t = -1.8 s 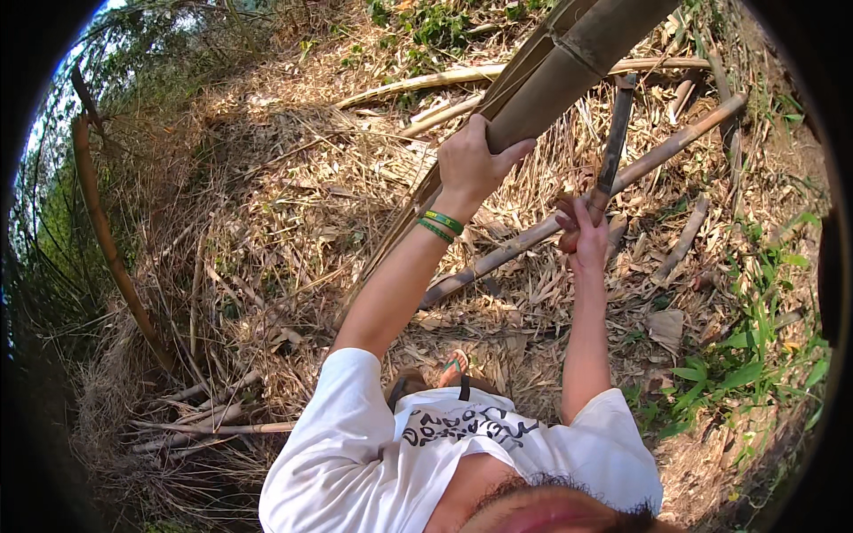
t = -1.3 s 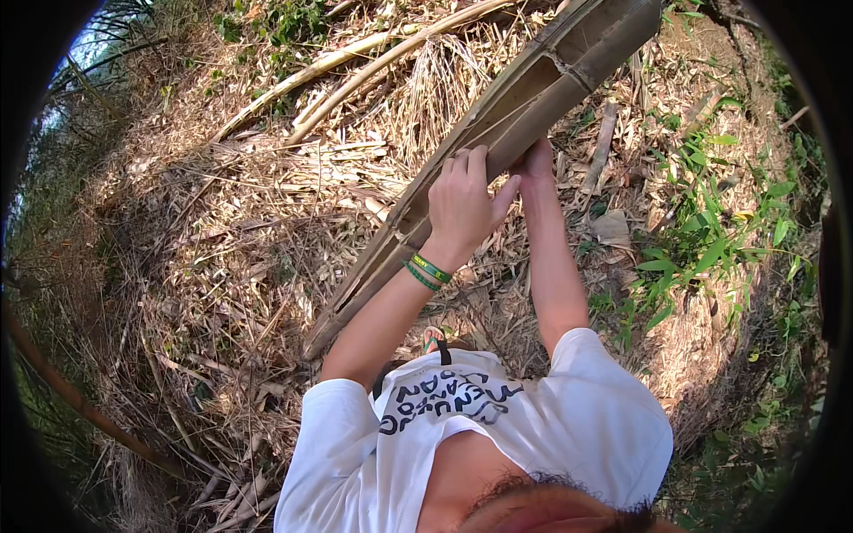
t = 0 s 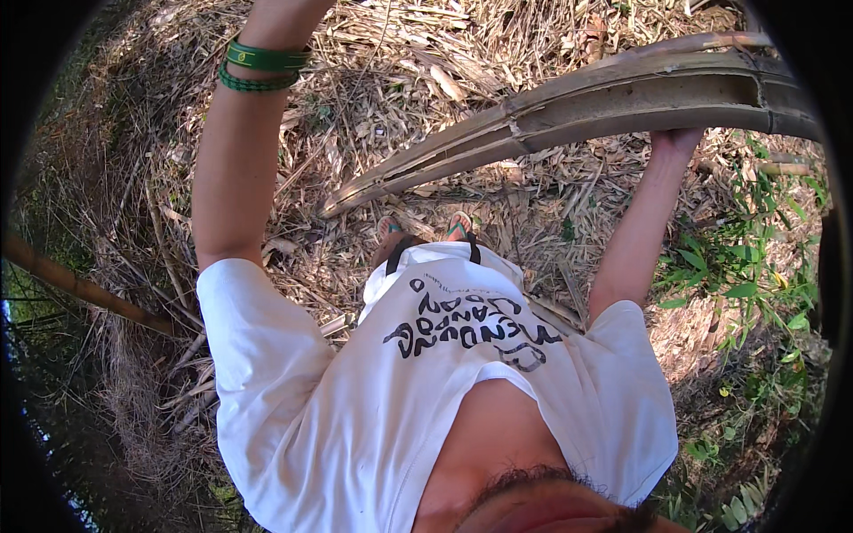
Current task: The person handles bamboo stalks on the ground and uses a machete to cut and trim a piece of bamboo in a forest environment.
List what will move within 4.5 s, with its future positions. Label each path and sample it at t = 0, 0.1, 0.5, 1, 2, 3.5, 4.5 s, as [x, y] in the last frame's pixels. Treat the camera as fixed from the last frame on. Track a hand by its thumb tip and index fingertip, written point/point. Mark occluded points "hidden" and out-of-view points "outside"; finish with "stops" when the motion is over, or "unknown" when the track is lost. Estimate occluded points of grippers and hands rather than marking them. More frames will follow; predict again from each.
machete: hidden hidden hidden hidden outside [588, 95] [526, 198]
thick split tan bamboo pole: [600, 107] [594, 116] [558, 124] [565, 121] outside hidden hidden
left hand: outside outside [281, 147]/[259, 140] [300, 201]/[290, 197] [433, 104]/[373, 36] unknown
right hand: [699, 98]/[683, 77] [705, 104]/[688, 82] [711, 101]/[690, 82] [714, 94]/[693, 73] outside [584, 98]/[581, 107] [479, 177]/[480, 193]

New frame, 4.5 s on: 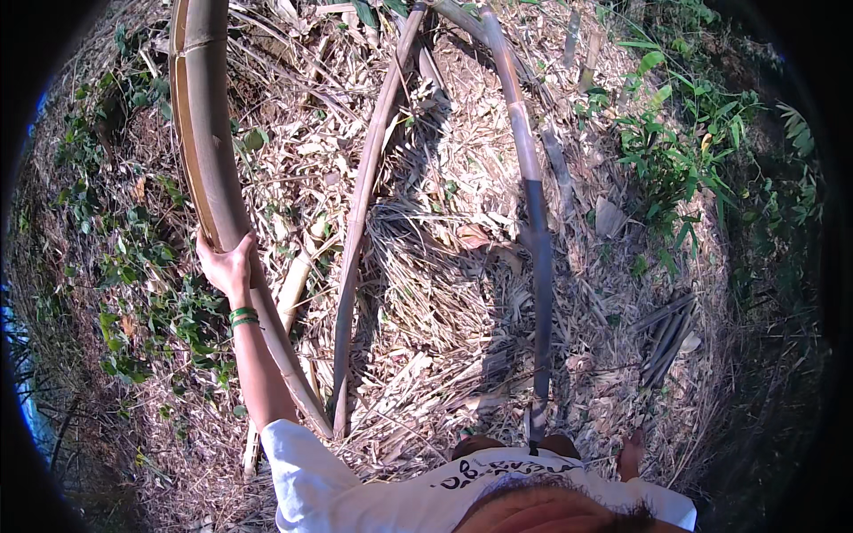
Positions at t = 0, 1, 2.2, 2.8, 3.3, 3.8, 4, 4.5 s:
machete: [645, 406] [653, 347] [652, 340] [637, 329] [609, 302] [586, 312] [582, 314] [634, 386]
thick split tan bamboo pole: [220, 200] [360, 212] stops
long dark grey-brown bamboo pole: [534, 200] [534, 200] [584, 182] [539, 357] [329, 272] [243, 232] [223, 222] [280, 164]
left hand: [249, 233]/[198, 228] [538, 277]/[503, 270] [597, 262]/[569, 251] unknown
right hand: [626, 436]/[630, 434] [643, 371]/[644, 379] [654, 370]/[659, 371] [637, 351]/[641, 353] [614, 318]/[616, 320] [586, 334]/[587, 339] [582, 348]/[586, 355] [612, 416]/[622, 424]

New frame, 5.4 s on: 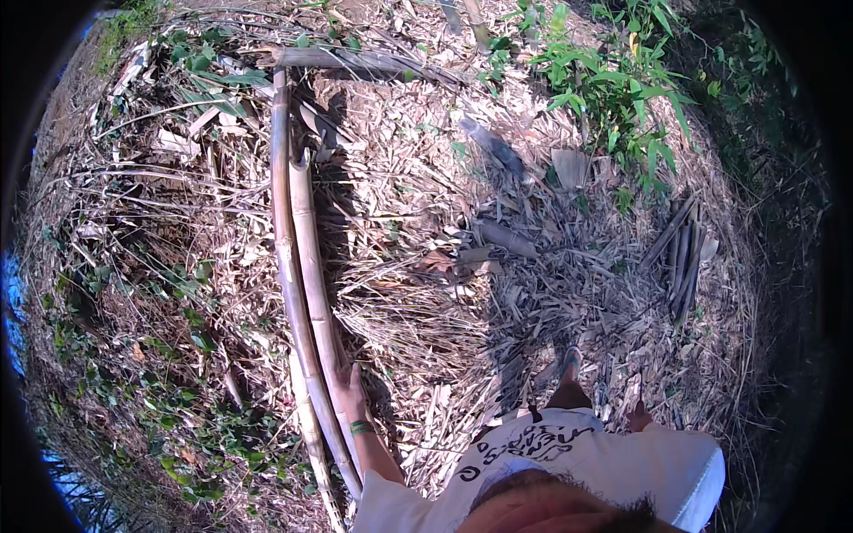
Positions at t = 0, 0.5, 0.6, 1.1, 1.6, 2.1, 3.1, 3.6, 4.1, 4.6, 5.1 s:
machete: [641, 389] [645, 265] [646, 256] [645, 322] [637, 266] [629, 230] [659, 237] [680, 233] [618, 189] [412, 35] [386, 58]
left hand: [355, 366]/[335, 360] [797, 273]/[801, 157] [716, 182]/[692, 118] [630, 132]/[606, 109] [237, 24]/[241, 2] [280, 68]/[282, 78] [275, 70]/[279, 69] [270, 67]/[273, 67] [272, 67]/[274, 68] [305, 61]/[291, 72] [451, 290]/[448, 298]
right hand: [631, 408]/[635, 417] [645, 291]/[652, 297] [643, 276]/[650, 282] [644, 343]/[647, 343] [637, 291]/[641, 305] [632, 259]/[639, 267] [657, 266]/[667, 278] [681, 260]/[688, 265] [615, 208]/[623, 221] [432, 48]/[441, 54] [391, 74]/[396, 80]

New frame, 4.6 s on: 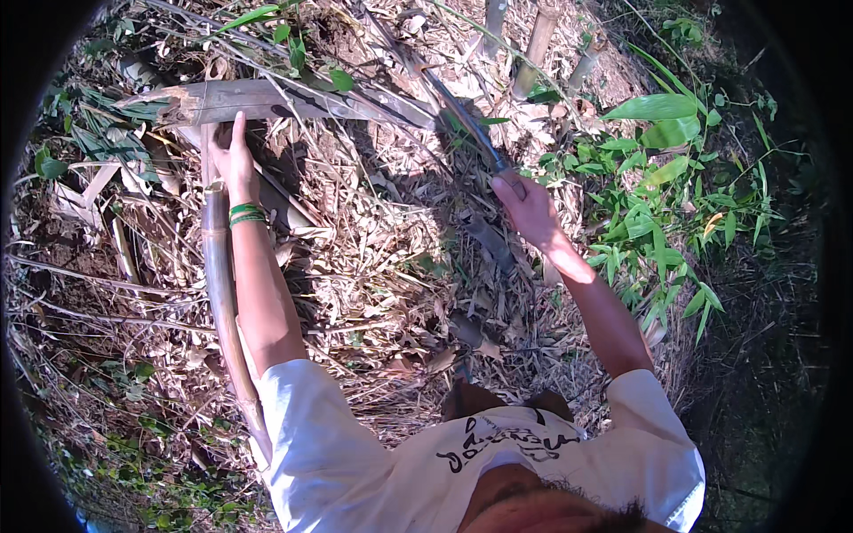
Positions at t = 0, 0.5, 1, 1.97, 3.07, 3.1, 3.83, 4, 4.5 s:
machete: [464, 123] [392, 123] [408, 88] [530, 86] [374, 115] [384, 92] [397, 88] outside [391, 107]
left hand: [243, 114]/[220, 120] [422, 442]/[416, 442] [368, 387]/[360, 381] [430, 423]/[420, 424] [447, 458]/[447, 462] [447, 457]/[448, 460] [433, 455]/[437, 458] [425, 452]/[429, 455] [433, 454]/[436, 455]
right hand: [494, 183]/[500, 186] [394, 160]/[400, 171] [431, 147]/[437, 163] [436, 123]/[422, 129] [389, 144]/[389, 170] [395, 130]/[395, 157] [423, 122]/[426, 147] [508, 4]/[481, 37] [401, 121]/[396, 140]

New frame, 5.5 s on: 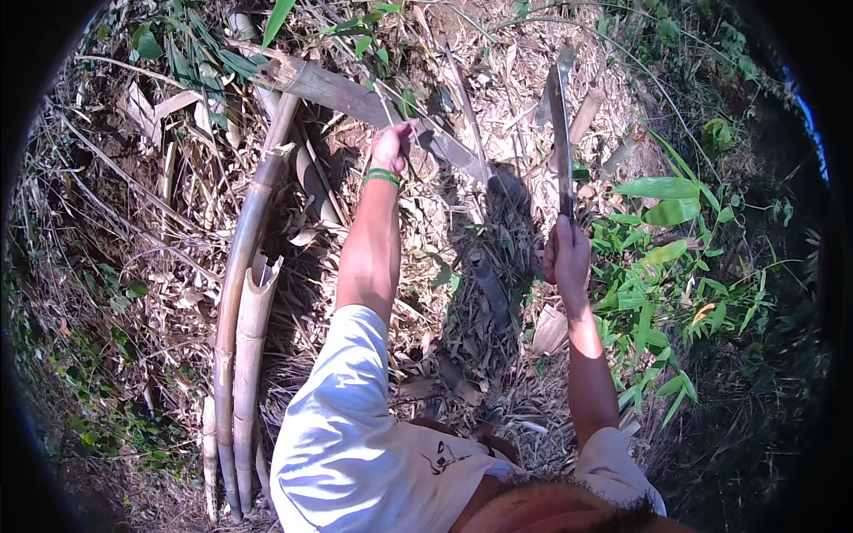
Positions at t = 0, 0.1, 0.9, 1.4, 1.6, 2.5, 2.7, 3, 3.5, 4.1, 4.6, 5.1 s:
machete: [561, 147] [565, 142] outside [463, 215] [480, 246] [518, 327] [524, 342] [532, 362] [369, 151] [505, 362] [554, 438] [533, 413]
thin pale bamboo twig: [380, 96] [387, 94] [256, 152] [245, 357] [237, 414] hidden hidden hidden hidden hidden hidden hidden
thin branch with green leaves: [344, 48] [344, 48] [344, 48] [344, 48] [344, 48] [328, 13] [287, 3] [186, 14] [167, 87] [234, 80] [242, 61] [242, 61]
left hand: [403, 118]/[380, 126] [404, 117]/[414, 117] [266, 197]/[272, 210] [275, 378]/[284, 384] [253, 424]/[250, 433] [376, 71]/[380, 78] [327, 63]/[344, 87] [174, 118]/[185, 149] [170, 153]/[172, 163] [261, 158]/[251, 163] [354, 149]/[345, 146] [398, 146]/[374, 133]

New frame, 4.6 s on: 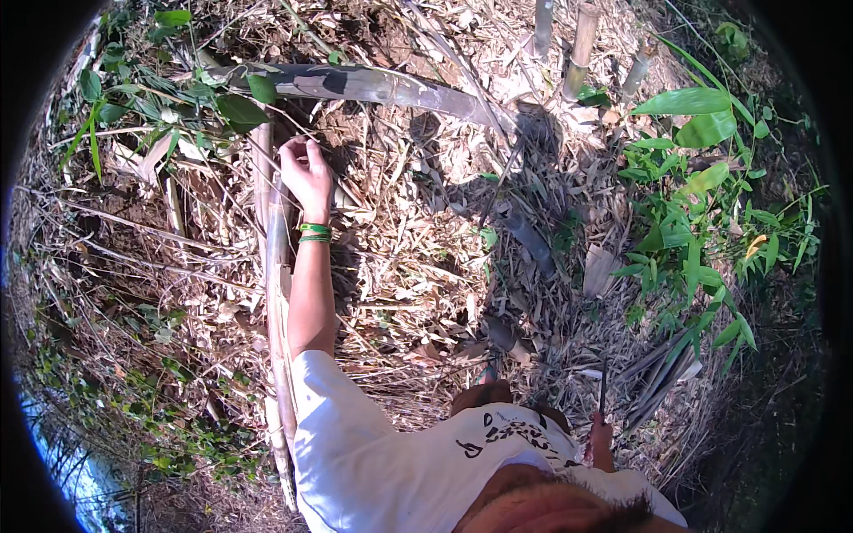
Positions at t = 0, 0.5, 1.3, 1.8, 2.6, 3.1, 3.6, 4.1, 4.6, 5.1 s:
machete: [602, 390] [578, 365] [607, 400] [608, 422] [593, 277] outside [515, 95] [485, 95] [451, 97] [465, 112]
left hand: [309, 141]/[300, 141] [354, 123]/[329, 117] [279, 72]/[280, 73] [276, 79]/[282, 76] [431, 276]/[424, 278] [388, 378]/[383, 381] [467, 408]/[468, 411] [452, 414]/[453, 418] [460, 425]/[458, 426] [453, 453]/[455, 456]
right hand: [597, 409]/[590, 427] [578, 390]/[581, 403] [598, 429]/[593, 445] [597, 446]/[589, 460] [592, 321]/[591, 339] outside/[583, 3] [505, 120]/[508, 134] outside [461, 116]/[466, 138] [466, 131]/[464, 148]

